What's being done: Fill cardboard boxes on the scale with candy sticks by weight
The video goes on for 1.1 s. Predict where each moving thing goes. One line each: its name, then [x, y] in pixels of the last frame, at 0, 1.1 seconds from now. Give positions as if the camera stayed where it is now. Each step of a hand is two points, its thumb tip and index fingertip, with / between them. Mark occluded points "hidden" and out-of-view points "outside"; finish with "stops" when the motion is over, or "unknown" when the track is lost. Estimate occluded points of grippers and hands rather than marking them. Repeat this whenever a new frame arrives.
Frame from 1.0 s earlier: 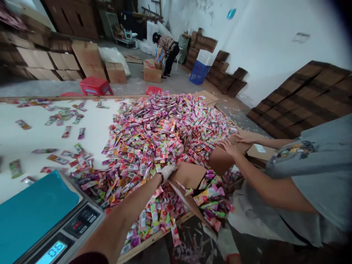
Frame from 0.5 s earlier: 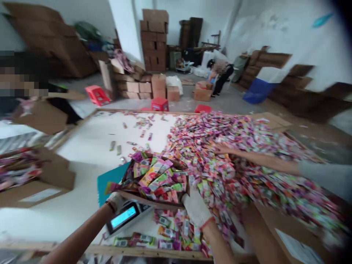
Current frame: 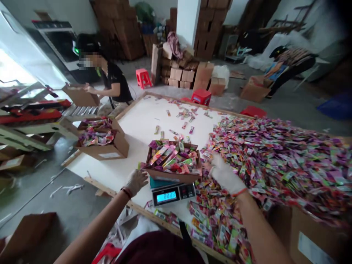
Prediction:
left hand: [140, 169]/[143, 170] [133, 189]/[137, 188]
right hand: [203, 163]/[207, 152] [240, 161]/[230, 150]

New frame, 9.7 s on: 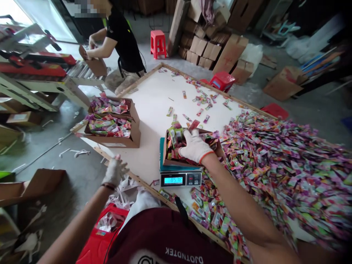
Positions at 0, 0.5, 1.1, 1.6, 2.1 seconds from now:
cardboard box of candy sticks: [110, 131] [114, 118] stops

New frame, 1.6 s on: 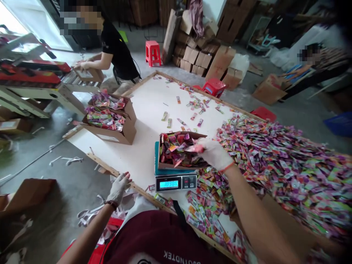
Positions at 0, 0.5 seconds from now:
left hand: [130, 174]/[130, 173] [139, 173]/[136, 172]

